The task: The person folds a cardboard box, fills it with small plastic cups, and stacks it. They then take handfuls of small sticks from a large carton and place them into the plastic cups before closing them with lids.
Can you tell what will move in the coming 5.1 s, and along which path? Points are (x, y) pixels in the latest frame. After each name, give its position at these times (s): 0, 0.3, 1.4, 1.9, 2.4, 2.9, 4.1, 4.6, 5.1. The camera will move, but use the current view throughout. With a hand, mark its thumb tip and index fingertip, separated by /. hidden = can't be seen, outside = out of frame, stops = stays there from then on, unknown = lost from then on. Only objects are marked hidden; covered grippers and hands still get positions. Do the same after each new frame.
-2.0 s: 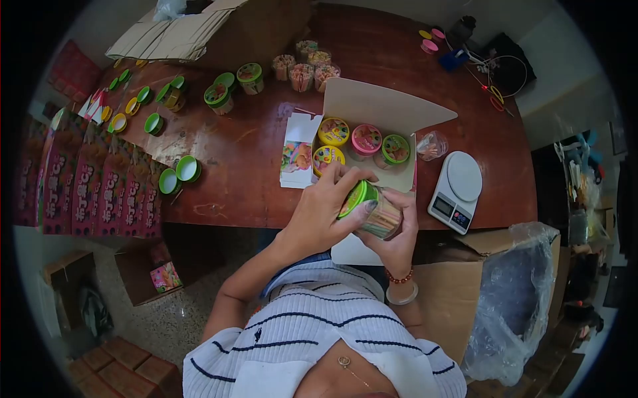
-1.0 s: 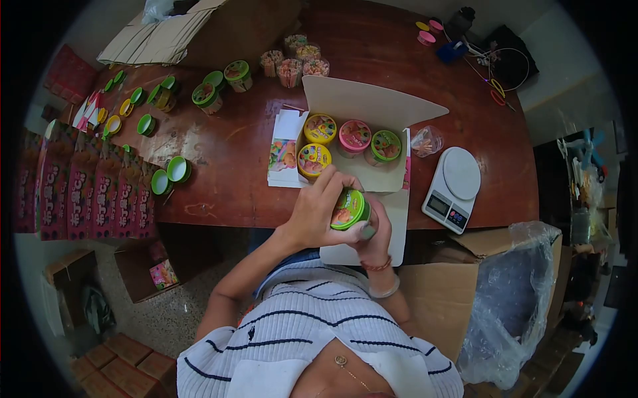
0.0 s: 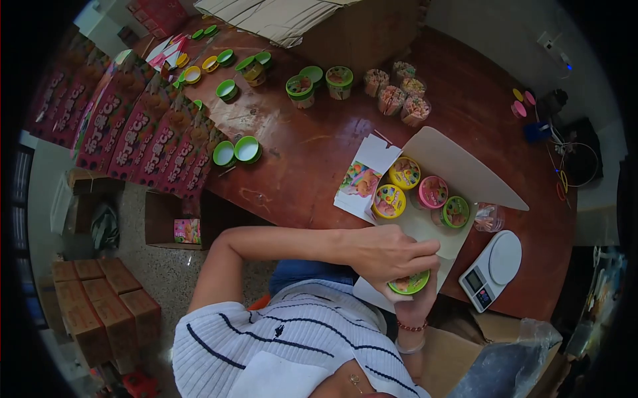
green lid: (408, 283) (394, 320) (392, 321) (429, 235) (443, 226) (494, 153) stops
clear cup of sticks: (399, 296) hidden hidden hidden hidden (487, 166) stops
open display box of cups: (429, 197) (429, 197) (429, 197) (429, 197) (428, 197) (486, 130) stops
folding pink and white display box: (364, 179) (364, 179) (364, 179) (364, 179) (364, 179) (364, 179) (411, 226) (392, 265) (410, 260)
left hand: (398, 299)/(419, 273) (388, 312)/(417, 301) (396, 308)/(418, 293) (433, 254)/(454, 227) (383, 174)/(368, 180) (456, 114)/(445, 116) (341, 158)/(339, 139) (334, 187)/(336, 164) (359, 231)/(368, 189)
right hand: (424, 269)/(412, 253) (434, 255)/(422, 243) (424, 252)/(415, 249) (470, 265)/(461, 259) (465, 217)/(464, 220) (509, 152)/(507, 157) (429, 166)/(434, 184) (445, 284)/(454, 282) (434, 295)/(477, 298)

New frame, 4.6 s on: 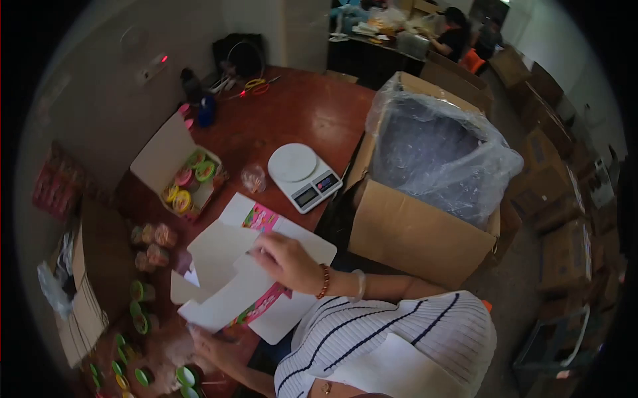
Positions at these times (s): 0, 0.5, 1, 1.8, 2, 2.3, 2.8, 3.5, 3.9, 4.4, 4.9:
folding pink and white display box: (247, 294) (258, 275) (254, 288) (253, 289) (256, 296) (261, 300) (260, 295) (199, 241) (193, 248) (196, 250) (186, 247)
cup with green lid: (145, 323) (145, 323) (145, 323) (145, 323) (145, 323) (145, 323) (145, 323) (140, 324) (135, 312) (170, 287) (221, 254)
cup with green lid: (142, 292) (142, 292) (142, 292) (142, 292) (142, 292) (142, 292) (142, 292) (142, 292) (140, 289) (188, 256) (210, 231)
left hand: (197, 324)/(187, 317) (229, 313)/(195, 302) (244, 323)/(228, 302) (240, 306)/(199, 297) (229, 311)/(208, 305) (232, 302)/(213, 302) (232, 304)/(212, 299) (142, 314)/(123, 315) (146, 289)/(128, 293) (195, 264)/(170, 266) (141, 332)/(147, 334)
right hand: (252, 256)/(253, 247) (292, 249)/(288, 212) (281, 276)/(253, 254) (262, 280)/(240, 238) (259, 257)/(251, 256) (262, 282)/(245, 255) (300, 294)/(300, 300) (231, 284)/(223, 280) (214, 242)/(203, 228) (225, 246)/(213, 230) (220, 220)/(217, 212)

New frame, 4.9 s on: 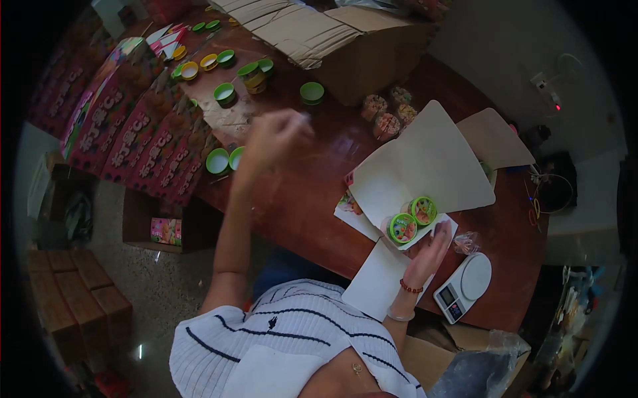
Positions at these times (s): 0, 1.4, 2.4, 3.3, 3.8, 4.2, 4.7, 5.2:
folding pink and white display box: (414, 184) (430, 171) stops
yellow lid: hidden (327, 138) (388, 217) (385, 275) (407, 183) (422, 179) stops
clear cup of sticks: (407, 114) (513, 135) (390, 238) hidden hidden (407, 187) stops
green lid: (312, 93) (312, 93) (312, 93) (312, 93) (312, 93) (312, 93) (322, 105) (403, 203)
clear cup of sticks: (407, 114) (407, 114) (407, 114) (407, 114) (407, 114) (407, 114) (495, 101) (423, 223)
left hand: (306, 123)/(303, 128) (335, 146)/(339, 105) (401, 236)/(404, 204) (386, 291)/(407, 271) (412, 197)/(414, 168) (349, 117)/(348, 107) (330, 119)/(319, 92) (387, 221)/(415, 177)
right hand: (444, 231)/(449, 219) (506, 145)/(520, 112) (417, 247)/(412, 219) (389, 239)/(366, 236) (528, 183)/(511, 184) (416, 128)/(416, 104) (491, 110)/(502, 90) (404, 243)/(435, 203)

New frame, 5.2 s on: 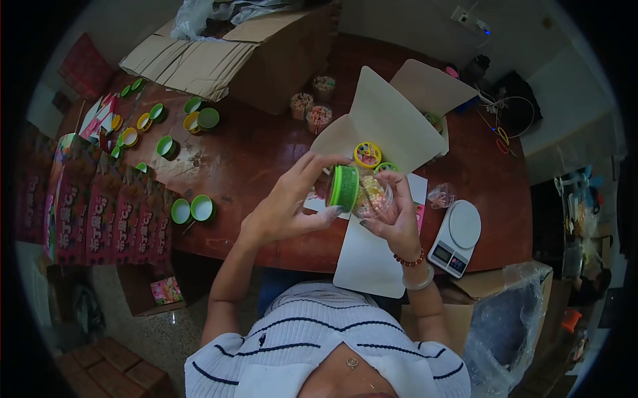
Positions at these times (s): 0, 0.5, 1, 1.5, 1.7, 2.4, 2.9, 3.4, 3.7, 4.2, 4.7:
green lid: (343, 188) (252, 162) (278, 179) (318, 227) (316, 221) (298, 224) (285, 232) (243, 192) stops
clear cup of sticks: (376, 197) (346, 212) (330, 216) (334, 234) (338, 229) (317, 228) (303, 243) hidden hidden hidden (257, 208)
green lid: (208, 118) (208, 118) (208, 118) (208, 118) (208, 118) (208, 118) (208, 118) (211, 117) (218, 125) (282, 195) (323, 221)
clear cup of sticks: (319, 118) (319, 118) (319, 118) (319, 118) (319, 118) (319, 118) (319, 118) (317, 120) (291, 130) (309, 201) (342, 232)
left hand: (332, 211)/(342, 160) (255, 173)/(243, 151) (285, 174)/(285, 161) (333, 230)/(323, 207) (323, 214)/(324, 206) (313, 231)/(299, 207) (295, 237)/(284, 209) (216, 128)/(205, 107) (223, 134)/(211, 106) (290, 217)/(285, 165) (328, 222)/(326, 191)
right hand: (361, 224)/(380, 174) (340, 232)/(356, 194) (316, 235)/(330, 200) (332, 226)/(328, 217) (320, 244)/(339, 216) (325, 218)/(310, 204) (293, 205)/(281, 222) (314, 118)/(322, 104) (290, 146)/(290, 102) (309, 221)/(311, 180) (353, 210)/(325, 203)

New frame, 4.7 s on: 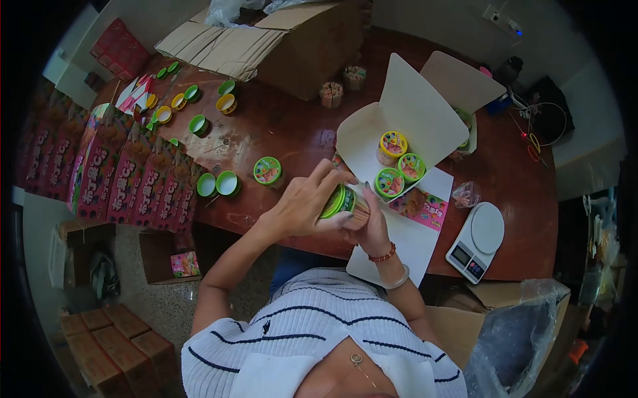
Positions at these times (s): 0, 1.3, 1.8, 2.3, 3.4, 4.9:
green lid: (339, 202) (312, 224) (280, 132) (277, 139) stops
clear cup of sticks: (356, 214) hidden hidden hidden (284, 150) (284, 150)
yellow lid: (226, 103) (226, 103) (226, 103) (245, 101) (345, 188) (368, 151)
clear cup of sticks: (331, 95) (331, 95) (330, 95) (318, 124) (359, 202) hidden
left hand: (342, 202)/(343, 171) (312, 227)/(310, 194) (282, 136)/(276, 116) (249, 113)/(238, 88) (357, 185)/(355, 166) (380, 159)/(367, 140)
right hand: (369, 193)/(344, 185) (315, 191)/(299, 196) (322, 89)/(335, 77) (312, 135)/(317, 99) (372, 195)/(365, 177) (370, 79)/(384, 75)

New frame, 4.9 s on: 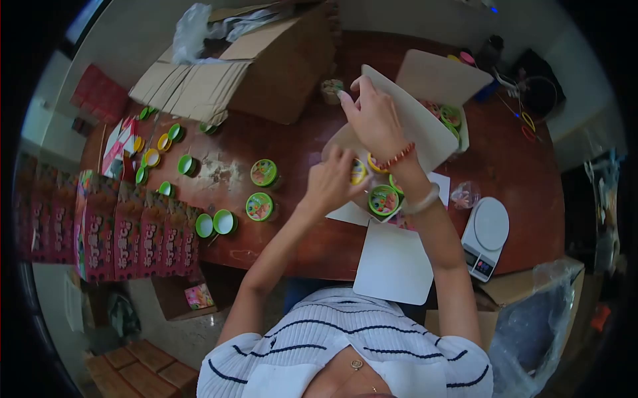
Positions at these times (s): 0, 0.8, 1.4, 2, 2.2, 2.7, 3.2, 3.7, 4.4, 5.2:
folding pink and white display box: (391, 144) (391, 144) (391, 144) (391, 144) (391, 144) (391, 144) (391, 144) (391, 144) (337, 97) (339, 95)
cup with green lid: (384, 200) (384, 200) (384, 200) (384, 200) (384, 200) (384, 200) (384, 200) (384, 200) (361, 128) (362, 130)
cup with green lid: (397, 182) (397, 182) (397, 182) (397, 182) (397, 182) (397, 182) (397, 182) (397, 182) (362, 102) (357, 107)
yellow lid: (378, 162) (378, 162) (378, 162) (378, 162) (378, 162) (378, 162) (378, 162) (378, 162) (332, 103) (331, 107)
yellow lid: (356, 171) (362, 177) (362, 177) (362, 177) (362, 177) (362, 177) (362, 177) (362, 177) (328, 128) (334, 128)
green lid: (208, 125) (208, 150) (311, 216) (326, 234) (327, 236) (317, 264) (298, 236) (302, 214) (302, 214) (278, 205)
clear cup of sticks: (332, 92) (302, 121) (336, 221) (338, 237) (334, 239) hidden hidden hidden (303, 215) hidden
left hand: (369, 179)/(352, 162) (212, 157)/(192, 140) (312, 219)/(321, 198) (334, 232)/(329, 213) (332, 231)/(326, 215) (333, 267)/(319, 247) (314, 239)/(303, 219) (314, 180)/(306, 158) (298, 115)/(293, 121) (270, 191)/(256, 161)
right hand: (344, 99)/(358, 91) (295, 135)/(298, 105) (324, 242)/(331, 204) (346, 238)/(333, 222) (345, 237)/(337, 221) (334, 237)/(318, 242) (315, 248)/(310, 215) (388, 216)/(413, 199) (373, 122)/(379, 118) (283, 221)/(280, 181)

